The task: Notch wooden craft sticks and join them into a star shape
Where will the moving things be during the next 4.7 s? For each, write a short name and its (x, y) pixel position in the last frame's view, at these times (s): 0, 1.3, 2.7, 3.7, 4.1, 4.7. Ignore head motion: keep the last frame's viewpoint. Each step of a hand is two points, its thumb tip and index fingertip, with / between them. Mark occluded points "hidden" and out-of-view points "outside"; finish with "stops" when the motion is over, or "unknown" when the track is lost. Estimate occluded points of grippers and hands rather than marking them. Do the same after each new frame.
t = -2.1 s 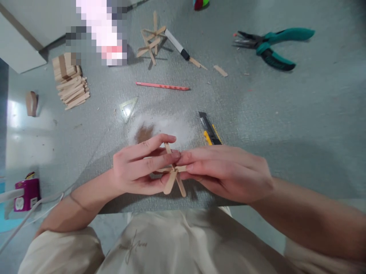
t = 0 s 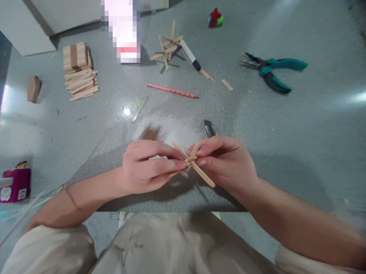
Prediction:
wooden craft stick star: (190, 161) (196, 166) (188, 161) (189, 164) (192, 160) (188, 153)
left hand: (188, 175)/(186, 170) (185, 169)/(192, 166) (208, 206)/(188, 145) (198, 189)/(196, 150) (205, 199)/(194, 152) (180, 156)/(182, 153)
right hand: (195, 165)/(202, 157) (193, 160)/(187, 157) (190, 160)/(186, 161) (194, 166)/(182, 165) (195, 162)/(185, 156) (193, 149)/(185, 139)

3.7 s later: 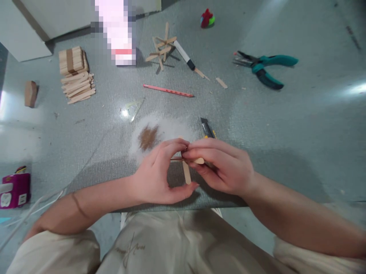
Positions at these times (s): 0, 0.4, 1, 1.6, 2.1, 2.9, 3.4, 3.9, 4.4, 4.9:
wooden craft stick star: (186, 162) (189, 158) (186, 151) (184, 150) (185, 148) (186, 153) (185, 152) (183, 153) (184, 149) (185, 150)
left hand: (197, 186)/(192, 148) (203, 195)/(191, 149) (178, 154)/(179, 152) (177, 153)/(179, 151) (178, 152)/(184, 149) (183, 157)/(189, 151) (181, 153)/(183, 154) (176, 153)/(182, 156) (181, 154)/(182, 148) (179, 156)/(186, 149)
right hand: (192, 164)/(180, 163) (193, 159)/(182, 154) (191, 147)/(182, 138) (187, 150)/(194, 148) (186, 158)/(191, 145) (187, 160)/(200, 158) (188, 155)/(182, 153) (186, 156)/(179, 154) (187, 153)/(183, 153) (186, 156)/(181, 148)

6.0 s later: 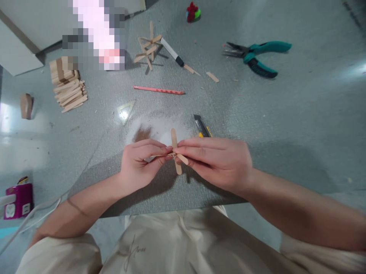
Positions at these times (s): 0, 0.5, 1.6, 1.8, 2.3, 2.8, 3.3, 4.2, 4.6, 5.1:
wooden craft stick star: (176, 153) (176, 154) (175, 150) (174, 148) (172, 146) (175, 144) (177, 142) (176, 144) (173, 140) (172, 147)
left hand: (173, 157)/(173, 158) (173, 157)/(173, 157) (170, 154)/(172, 149) (170, 152)/(172, 148) (168, 150)/(169, 145) (168, 150)/(165, 135) (168, 147)/(167, 144) (167, 149)/(168, 145) (162, 143)/(163, 142) (174, 169)/(167, 136)
right hand: (182, 156)/(173, 155) (183, 156)/(171, 155) (176, 151)/(175, 153) (174, 150)/(175, 152) (176, 150)/(171, 146) (177, 145)/(176, 143) (177, 144)/(178, 139) (177, 148)/(178, 141) (179, 143)/(177, 137) (176, 143)/(172, 142)

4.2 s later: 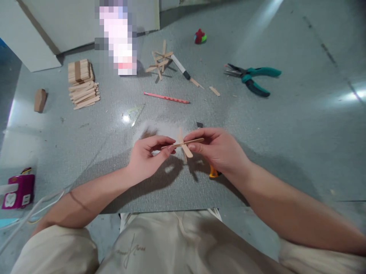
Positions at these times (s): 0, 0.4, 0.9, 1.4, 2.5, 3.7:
wooden craft stick star: (182, 145) (180, 141) (179, 147) (173, 136) (163, 48) (147, 69)
left hand: (175, 148)/(175, 145) (169, 143)/(170, 142) (179, 167)/(174, 137) (178, 165)/(165, 121) (173, 151)/(167, 131) (170, 151)/(169, 135)
right hand: (184, 148)/(185, 142) (185, 144)/(183, 139) (182, 144)/(179, 143) (179, 139)/(178, 137) (162, 40)/(164, 36) (142, 63)/(143, 56)

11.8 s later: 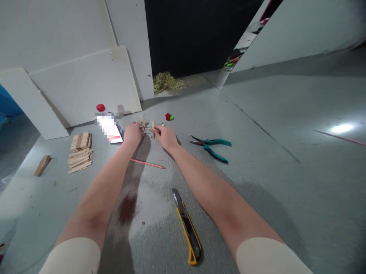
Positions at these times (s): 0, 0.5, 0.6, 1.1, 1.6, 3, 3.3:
yellow and black utility knife: (187, 226) (187, 226) (187, 226) (187, 226) (187, 226) (195, 179) (195, 180)
left hand: (144, 130)/(140, 126) (141, 127)/(137, 120) (143, 127)/(137, 119) (144, 129)/(140, 122) (90, 165)/(86, 160) (75, 156)/(73, 152) (84, 162)/(83, 157)
right hand: (152, 133)/(154, 128) (146, 134)/(148, 129) (146, 135)/(148, 129) (147, 136)/(149, 130) (145, 147)/(147, 146) (199, 185)/(196, 177) (198, 186)/(196, 177)

